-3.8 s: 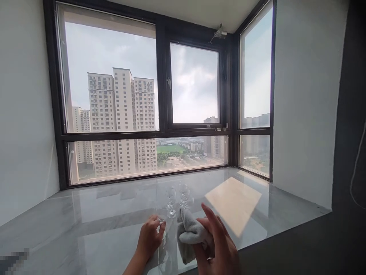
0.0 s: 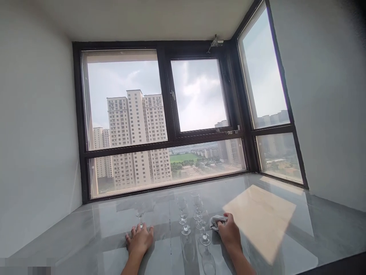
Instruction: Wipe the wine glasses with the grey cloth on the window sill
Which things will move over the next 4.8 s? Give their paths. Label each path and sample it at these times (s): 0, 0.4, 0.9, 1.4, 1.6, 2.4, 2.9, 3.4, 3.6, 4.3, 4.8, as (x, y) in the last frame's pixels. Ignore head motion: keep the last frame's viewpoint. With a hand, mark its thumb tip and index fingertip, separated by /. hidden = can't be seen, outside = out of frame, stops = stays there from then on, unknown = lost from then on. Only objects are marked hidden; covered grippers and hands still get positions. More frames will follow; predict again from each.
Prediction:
clear wine glass: (185, 217) (185, 217) (185, 217) (184, 215) (183, 216) (144, 217) (138, 219) stops
clear wine glass: (182, 208) (182, 208) (182, 208) (182, 208) (182, 208) (182, 208) (182, 208) (182, 208) (182, 208) (177, 212) (140, 233)
left hand: (150, 226)/(146, 225) (150, 226)/(148, 228) (157, 227)/(157, 224) (187, 251)/(189, 234) (185, 247)/(187, 235) (154, 236)/(148, 232) (152, 237)/(142, 234) (173, 238)/(175, 235) (180, 243)/(182, 234) (184, 240)/(182, 228) (147, 271)/(147, 252)

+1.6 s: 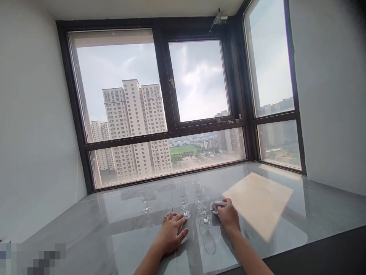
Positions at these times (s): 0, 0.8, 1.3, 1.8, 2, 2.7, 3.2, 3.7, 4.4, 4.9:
clear wine glass: (185, 202) (147, 204) (142, 207) stops
clear wine glass: (183, 194) (183, 194) (183, 194) (183, 194) (183, 194) (179, 199) (145, 219) (136, 221) (137, 222) (135, 220)
left hand: (187, 229)/(189, 218) (158, 221)/(152, 217) (156, 221)/(147, 219) (176, 222)/(177, 219) (183, 225)/(184, 218) (187, 223)/(184, 213) (153, 250)/(152, 234) (146, 250)/(144, 235) (145, 250)/(143, 236) (142, 249)/(142, 246)

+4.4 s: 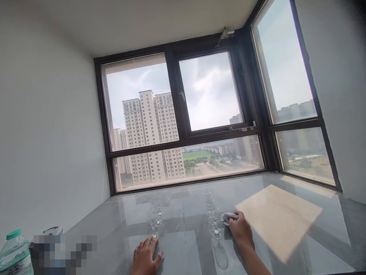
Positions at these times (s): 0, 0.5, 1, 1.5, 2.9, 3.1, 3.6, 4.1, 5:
clear wine glass: (215, 221) (215, 221) (214, 218) (184, 210) (172, 203) stops
clear wine glass: (212, 211) (212, 211) (212, 211) (212, 211) (212, 211) (211, 208) (191, 209) (172, 212) (171, 214)
left hand: (159, 251)/(157, 239) (157, 249)/(156, 247) (225, 251)/(221, 231) (194, 238)/(190, 224) (199, 232)/(195, 220) (218, 237)/(214, 221) (200, 235)/(195, 223) (181, 234)/(174, 224) (213, 227)/(211, 217)

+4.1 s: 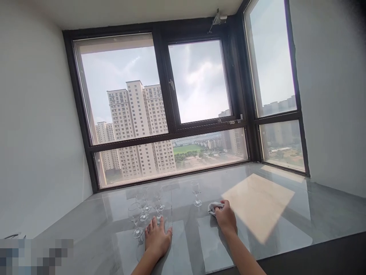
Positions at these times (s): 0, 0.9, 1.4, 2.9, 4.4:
grey cloth: (214, 208) (214, 208) (214, 208) (190, 212) (191, 216)
clear wine glass: (197, 192) (194, 197) (156, 217) (182, 213) (180, 205)
left hand: (168, 228)/(161, 219) (200, 218)/(198, 209) (163, 246)/(166, 241) (173, 221)/(178, 220) (172, 225)/(180, 216)
right hand: (219, 206)/(220, 202) (219, 207)/(220, 202) (219, 206)/(220, 203) (194, 212)/(191, 205) (194, 217)/(193, 205)

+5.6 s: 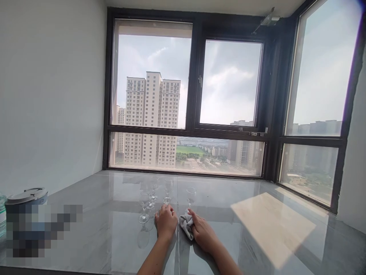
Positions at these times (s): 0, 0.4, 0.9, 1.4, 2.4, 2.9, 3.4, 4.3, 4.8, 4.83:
grey cloth: (186, 225) (195, 219) (197, 216) (197, 214) (194, 213) (197, 209) (202, 208) (205, 210) (202, 210) (202, 210)
clear wine glass: (166, 199) (166, 199) (171, 202) (174, 202) (183, 204) (189, 214) (190, 210) (193, 212) stops
clear wine glass: (190, 199) (206, 197) stops
left hand: (171, 212)/(174, 213) (172, 212)/(175, 215) (172, 211)/(173, 211) (172, 213)/(174, 211) (175, 210)/(178, 206) (175, 215)/(183, 212) (176, 213)/(183, 209) (184, 217)/(185, 221) stops
right hand: (194, 226)/(188, 210) (202, 219)/(200, 206) (204, 216)/(201, 204) (204, 215)/(201, 203) (199, 220)/(197, 203) (200, 213)/(201, 202) (201, 212)/(206, 201) (201, 211)/(206, 204) (202, 214)/(203, 204) (202, 213)/(203, 204)

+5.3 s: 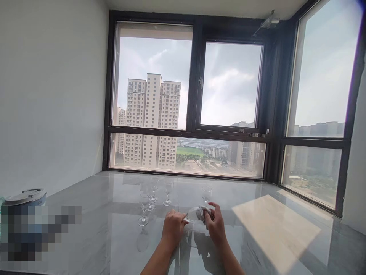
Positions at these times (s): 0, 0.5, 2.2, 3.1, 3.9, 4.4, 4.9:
grey cloth: (205, 214) (204, 211) (242, 246) (222, 259) (190, 224) (193, 203) (184, 216)
clear wine glass: (143, 209) (143, 209) (143, 209) (143, 205) (179, 220) (181, 210) (176, 215)
clear wine glass: (193, 216) (191, 210) (217, 207) (216, 210) stops
left hand: (185, 220)/(186, 223) (183, 213)/(185, 217) (210, 219)/(210, 223) (147, 206)/(134, 199) (170, 220)/(175, 213) (171, 220)/(175, 219) (168, 215)/(172, 217)
right hand: (204, 208)/(207, 205) (205, 208)/(211, 204) (255, 261)/(251, 226) (224, 255)/(226, 245) (199, 232)/(195, 216) (196, 207)/(198, 197) (185, 217)/(190, 207)

